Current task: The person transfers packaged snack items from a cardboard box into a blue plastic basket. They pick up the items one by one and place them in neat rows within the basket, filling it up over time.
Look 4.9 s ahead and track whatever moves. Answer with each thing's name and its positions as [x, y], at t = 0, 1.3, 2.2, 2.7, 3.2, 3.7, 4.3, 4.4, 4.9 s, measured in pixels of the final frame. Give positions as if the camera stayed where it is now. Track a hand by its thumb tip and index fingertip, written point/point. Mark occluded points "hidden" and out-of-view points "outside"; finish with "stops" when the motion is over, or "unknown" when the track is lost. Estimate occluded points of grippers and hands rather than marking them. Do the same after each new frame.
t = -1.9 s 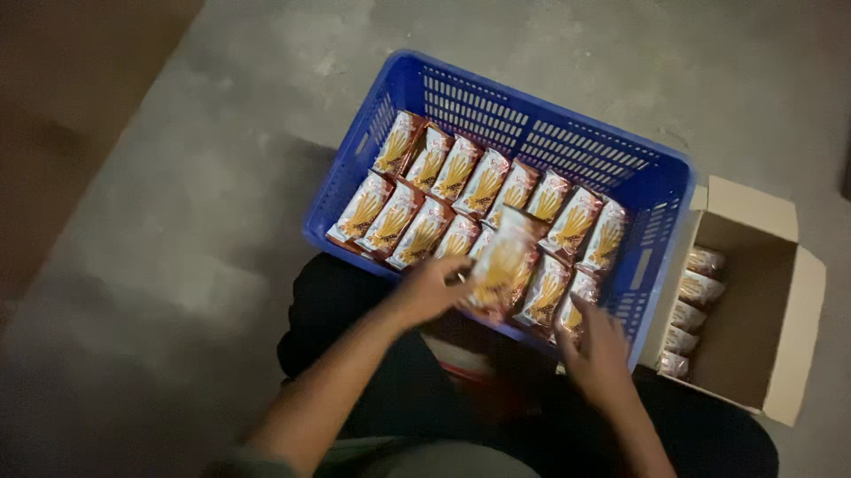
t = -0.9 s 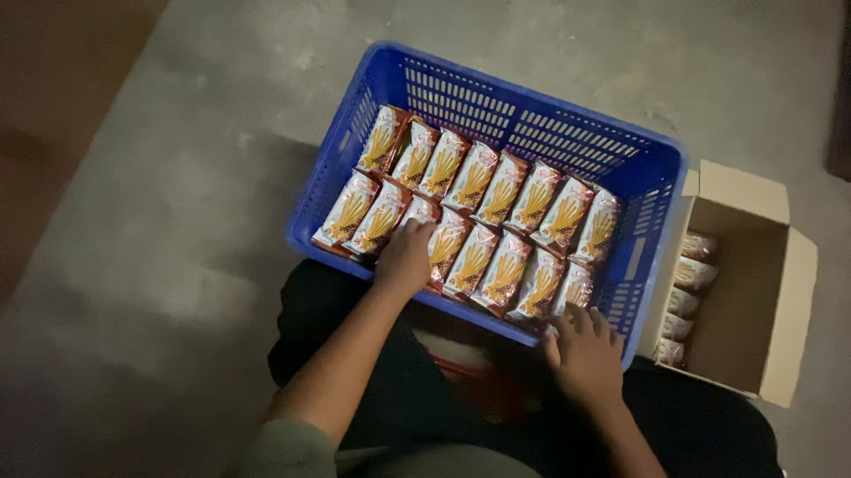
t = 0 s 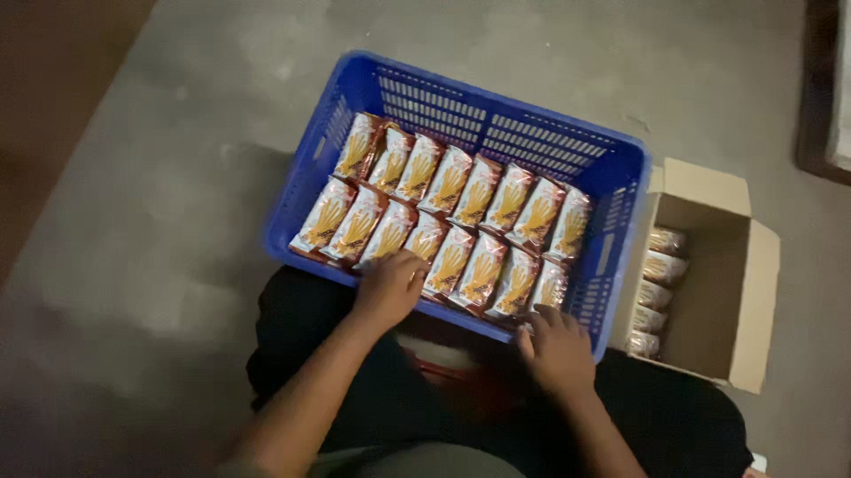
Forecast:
white and brown snack packet: [664, 267] [652, 263] [688, 239] [617, 310] [513, 330] [461, 250] [455, 258] stops
left hand: [419, 274]/[427, 269] [491, 298]/[486, 304] [491, 297]/[483, 306] [508, 310]/[505, 294] [500, 355]/[501, 335] [451, 265]/[446, 247] [432, 271]/[449, 244] stops
right hand: [520, 331]/[524, 322] [678, 285]/[665, 280] [703, 247]/[710, 262] [655, 307]/[663, 294] [536, 320]/[537, 310] [541, 335]/[567, 306] [536, 329]/[559, 303] [536, 328]/[558, 304] [537, 329]/[548, 309]

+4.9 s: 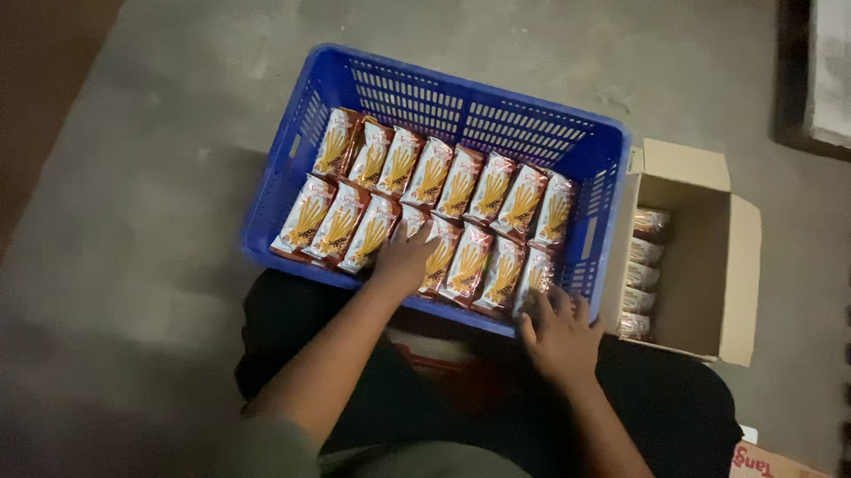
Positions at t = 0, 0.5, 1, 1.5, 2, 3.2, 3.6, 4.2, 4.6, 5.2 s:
white and brown snack packet: [650, 222] [650, 222] [650, 222] [650, 222] [643, 217] [552, 311] [506, 283] [473, 266] stops
left hand: [419, 267]/[435, 242] [469, 297]/[476, 288] [478, 292]/[470, 294] unknown
right hand: [524, 317]/[535, 297] [523, 322]/[530, 303] [645, 271]/[633, 265] [648, 241]/[639, 241] [632, 231]/[627, 239] [565, 311]/[571, 330] [554, 323]/[561, 296] [539, 326]/[554, 296] [538, 326]/[551, 305] [539, 326]/[552, 307]

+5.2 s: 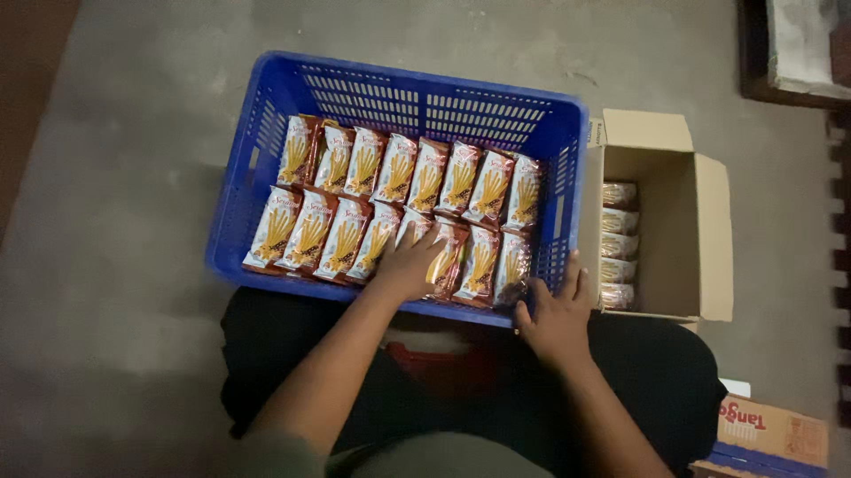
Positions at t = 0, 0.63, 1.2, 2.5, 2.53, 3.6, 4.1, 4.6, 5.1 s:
white and brown snack packet: [617, 271] [617, 271] [617, 271] [586, 267] [589, 266] [680, 283] [547, 330] [481, 249] [482, 261]
left hand: [436, 289]/[441, 243] [410, 268]/[393, 238] [452, 280]/[446, 280] [433, 272]/[431, 282] [434, 272]/[433, 281] [447, 277]/[441, 284] [510, 350]/[512, 328] [469, 261]/[465, 272] [474, 279]/[465, 263]
right hand: [519, 305]/[530, 285] [517, 306]/[528, 283] [530, 298]/[536, 277] [613, 286]/[609, 284] [616, 283]/[614, 276] [752, 270]/[744, 288] [598, 287]/[597, 304] [527, 310]/[539, 276] [521, 312]/[526, 285]

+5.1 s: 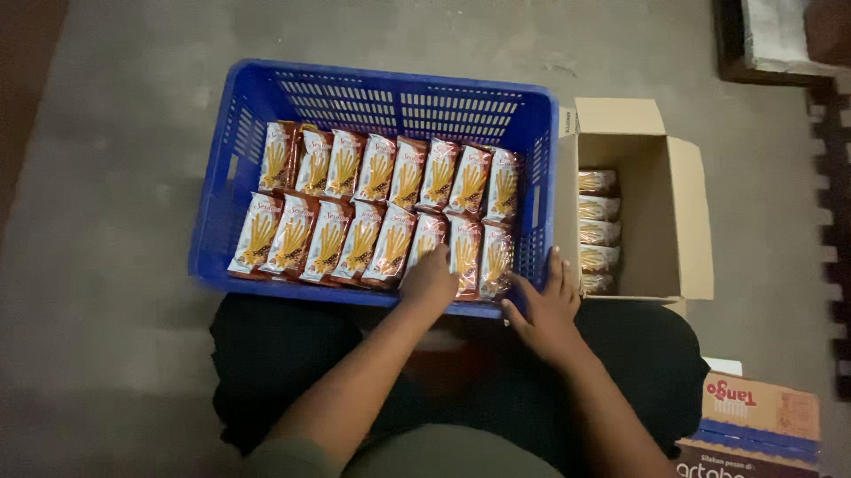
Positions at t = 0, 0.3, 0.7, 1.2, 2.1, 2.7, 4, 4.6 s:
white and brown snack packet: [598, 259] [598, 259] [598, 259] [598, 259] [598, 259] [565, 253] [514, 299] [477, 249]
left hand: [456, 272]/[448, 258] [446, 277]/[445, 268] [463, 280]/[466, 235] [455, 270]/[455, 253] [449, 272]/[448, 275] [433, 269]/[433, 278] [466, 290]/[470, 285] [465, 266]/[457, 263]
right hand: [503, 302]/[508, 276] [502, 302]/[507, 278] [503, 301]/[507, 279] [502, 301]/[505, 282] [624, 233]/[612, 238] [593, 247]/[578, 243] [520, 284]/[514, 298] [522, 300]/[538, 274]

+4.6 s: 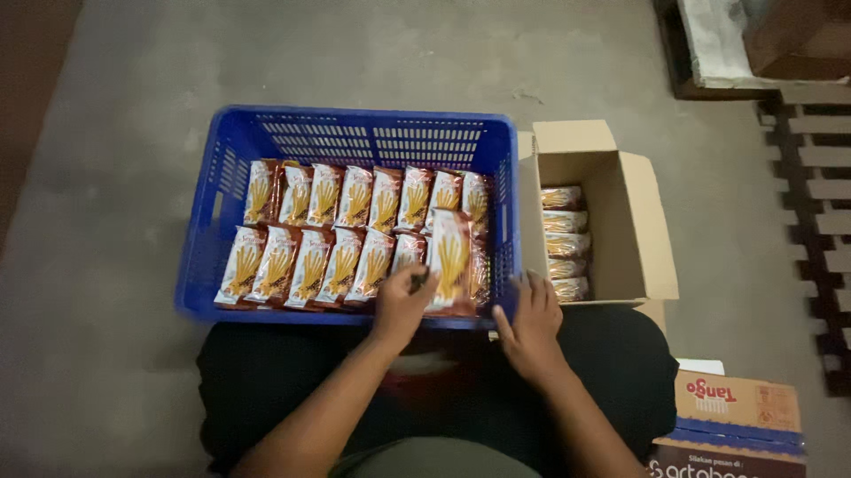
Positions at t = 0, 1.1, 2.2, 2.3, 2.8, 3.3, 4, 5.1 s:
white and brown snack packet: [449, 262] [472, 271] stops
white and brown snack packet: [566, 244] [566, 244] [566, 244] [566, 244] [566, 244] [556, 238] [551, 222] [430, 273]
left hand: [439, 278]/[432, 277] [466, 287]/[452, 287] [450, 289]/[449, 286] [448, 298]/[449, 292] [444, 295]/[443, 302] [436, 294]/[437, 302] [429, 302]/[429, 310] [429, 312]/[407, 294]
right hand: [495, 307]/[508, 282] [484, 316]/[498, 287] [484, 321]/[500, 282] [484, 320]/[499, 282] [564, 259]/[562, 249] [579, 237]/[562, 244] [552, 230]/[547, 237] [452, 278]/[455, 281]

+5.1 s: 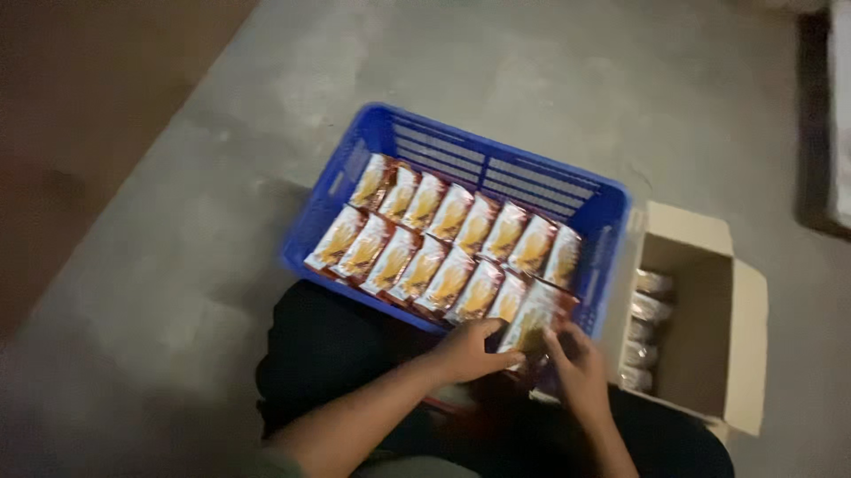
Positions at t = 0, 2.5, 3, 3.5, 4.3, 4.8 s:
white and brown snack packet: [535, 323] [549, 200] [558, 201] [456, 194] stops
left hand: [523, 359]/[500, 331] [572, 256]/[562, 221] [578, 250]/[571, 220] [540, 306]/[537, 308] [536, 329]/[533, 335] [531, 325]/[523, 333]

